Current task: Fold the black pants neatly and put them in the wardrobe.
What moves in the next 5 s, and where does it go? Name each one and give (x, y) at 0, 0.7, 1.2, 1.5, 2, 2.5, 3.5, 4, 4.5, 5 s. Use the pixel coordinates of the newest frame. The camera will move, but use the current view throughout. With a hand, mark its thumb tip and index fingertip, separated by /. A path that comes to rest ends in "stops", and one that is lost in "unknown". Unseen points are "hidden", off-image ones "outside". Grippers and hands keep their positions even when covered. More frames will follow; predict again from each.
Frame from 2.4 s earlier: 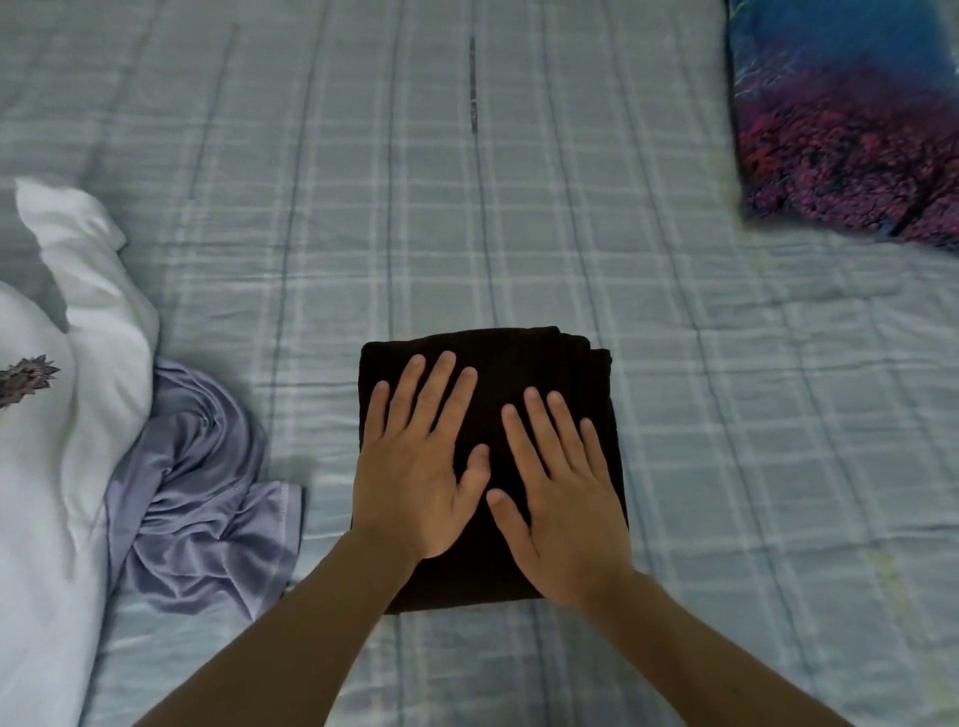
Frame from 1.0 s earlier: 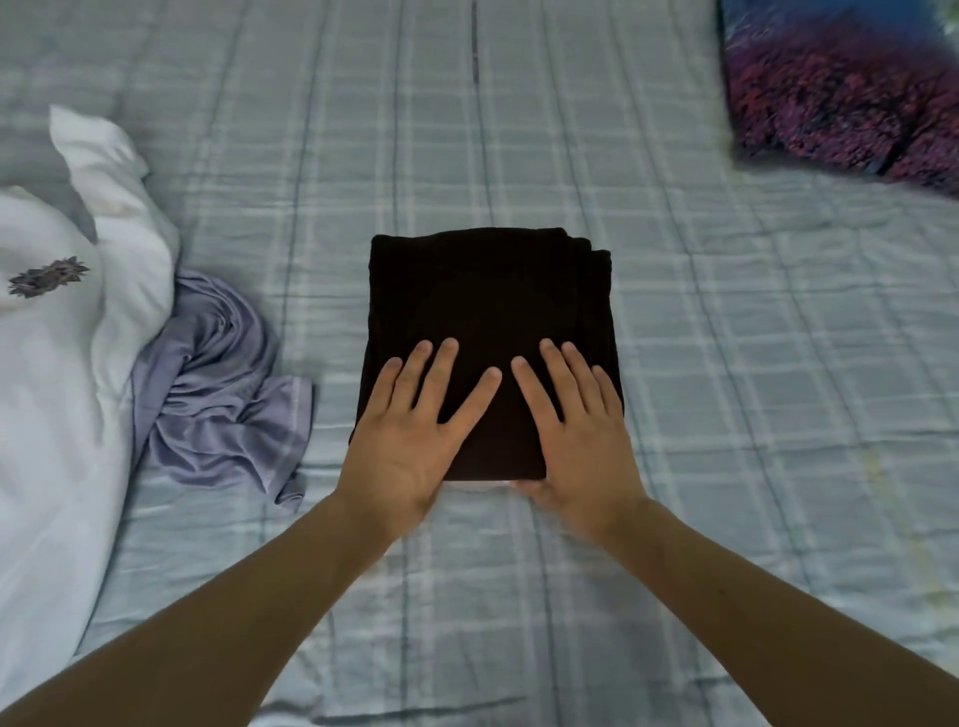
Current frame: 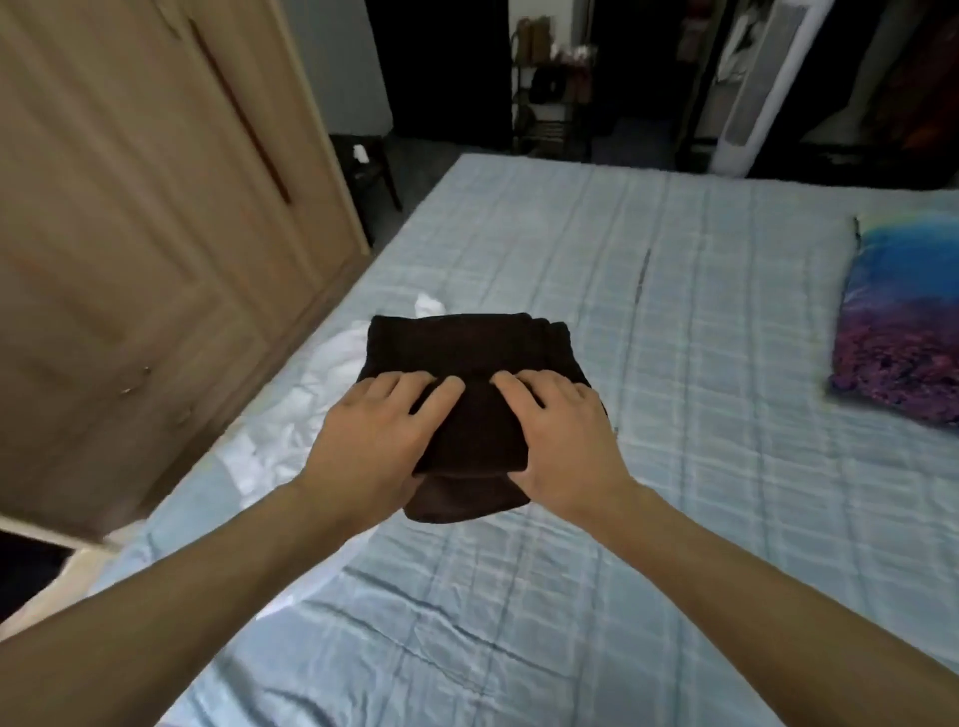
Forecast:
folded dark pants: (472, 408) outside hidden outside outside outside outside outside outside outside
right hand: (501, 464)/(501, 379) outside unknown

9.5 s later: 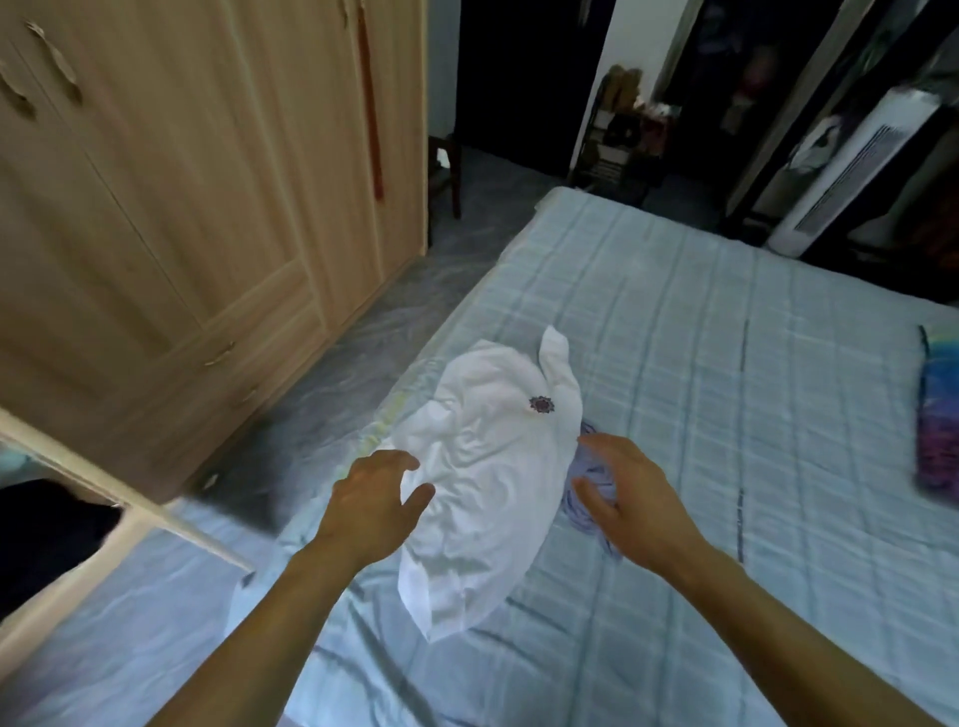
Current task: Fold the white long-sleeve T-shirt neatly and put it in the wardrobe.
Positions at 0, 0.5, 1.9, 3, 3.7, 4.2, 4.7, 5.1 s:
white long-sleeve T-shirt: (482, 472) (482, 472) (494, 427) (718, 524) (589, 534) (589, 534) (569, 536) (577, 523)
left hand: (429, 483)/(416, 461) (483, 445)/(473, 431) (490, 488)/(489, 487) (753, 374)/(755, 376) (596, 486)/(593, 481) (673, 560)/(666, 557) (663, 615)/(681, 606) (677, 556)/(679, 558)
right hand: (578, 485)/(580, 447) (544, 456)/(550, 425) (540, 490)/(540, 494) (851, 408)/(854, 418) (728, 541)/(727, 529) (731, 611)/(729, 600) (664, 650)/(673, 638) (656, 629)/(656, 622)

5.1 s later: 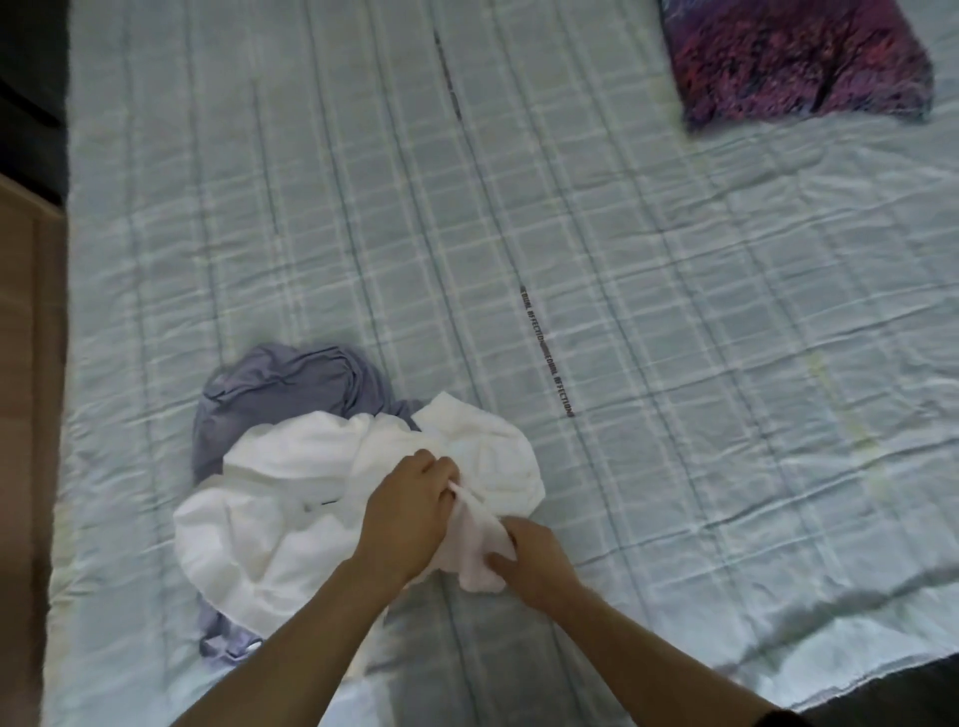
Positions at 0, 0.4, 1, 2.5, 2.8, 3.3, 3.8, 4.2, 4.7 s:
white long-sleeve T-shirt: (352, 502) (343, 529) (285, 624) outside (131, 703) outside (217, 677) (76, 612) hidden
left hand: (449, 485)/(456, 481) (326, 387)/(333, 379) (281, 468)/(270, 428) (70, 650)/(86, 606) (75, 631)/outside (162, 690)/(107, 640) (228, 637)/(223, 599) unknown
right hand: (486, 553)/(492, 529) (471, 444)/(478, 452) (318, 411)/(339, 443) (23, 618)/outside outside outside outside unknown

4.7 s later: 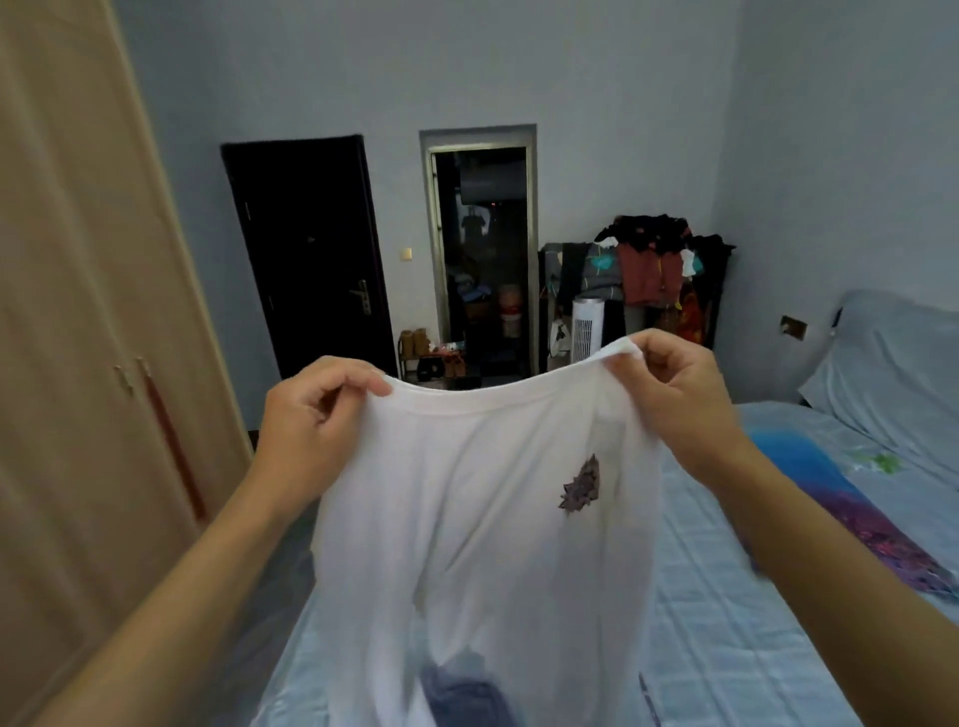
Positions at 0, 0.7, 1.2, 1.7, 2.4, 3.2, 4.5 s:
white long-sleeve T-shirt: (487, 562) (557, 654) (546, 661) (550, 722) (531, 723) (530, 722) (536, 707)
left hand: (357, 382)/(384, 388) (425, 487)/(419, 477) (431, 503)/(445, 491) (425, 560)/(463, 565) (452, 578)/(446, 559) (428, 576)/(427, 572) (524, 545)/(503, 506)
right hand: (612, 349)/(608, 367) (639, 427)/(643, 448) (636, 472)/(622, 473) (640, 542)/(638, 560) (624, 547)/(628, 534) (616, 589)/(627, 597) (514, 554)/(531, 556)

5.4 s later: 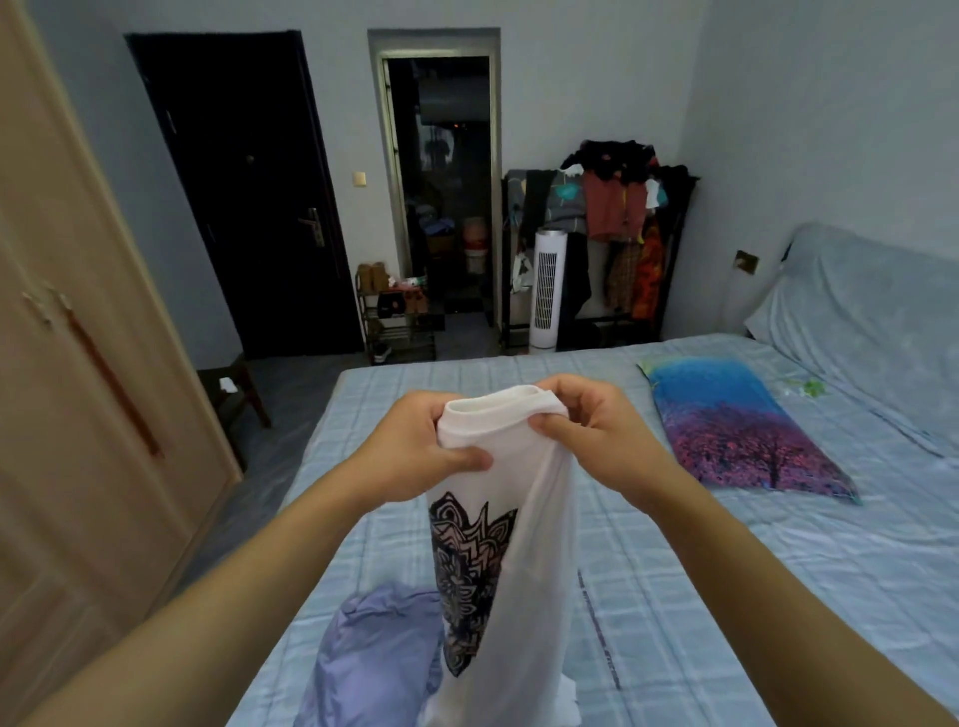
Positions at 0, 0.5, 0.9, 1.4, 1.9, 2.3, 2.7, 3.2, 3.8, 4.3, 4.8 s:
white long-sleeve T-shirt: (505, 577) (487, 569) (490, 548) (474, 570) (467, 504) (449, 544) (472, 580) (475, 404) (497, 628) (498, 722) outside
left hand: (488, 464)/(491, 431) (505, 410)/(503, 384) (456, 390)/(457, 361) (419, 412)/(429, 379) (366, 368)/(363, 326) (375, 428)/(388, 400) (393, 459)/(396, 441) (393, 367)/(387, 350) (422, 699)/(432, 672) outside outside
right hand: (532, 415)/(521, 407) (518, 483)/(521, 443) (555, 428)/(554, 434) (537, 531)/(540, 523) (570, 435)/(573, 426) (585, 494)/(601, 500) (570, 547)/(579, 542) (571, 377)/(574, 376) (609, 684)/(613, 675) outside outside

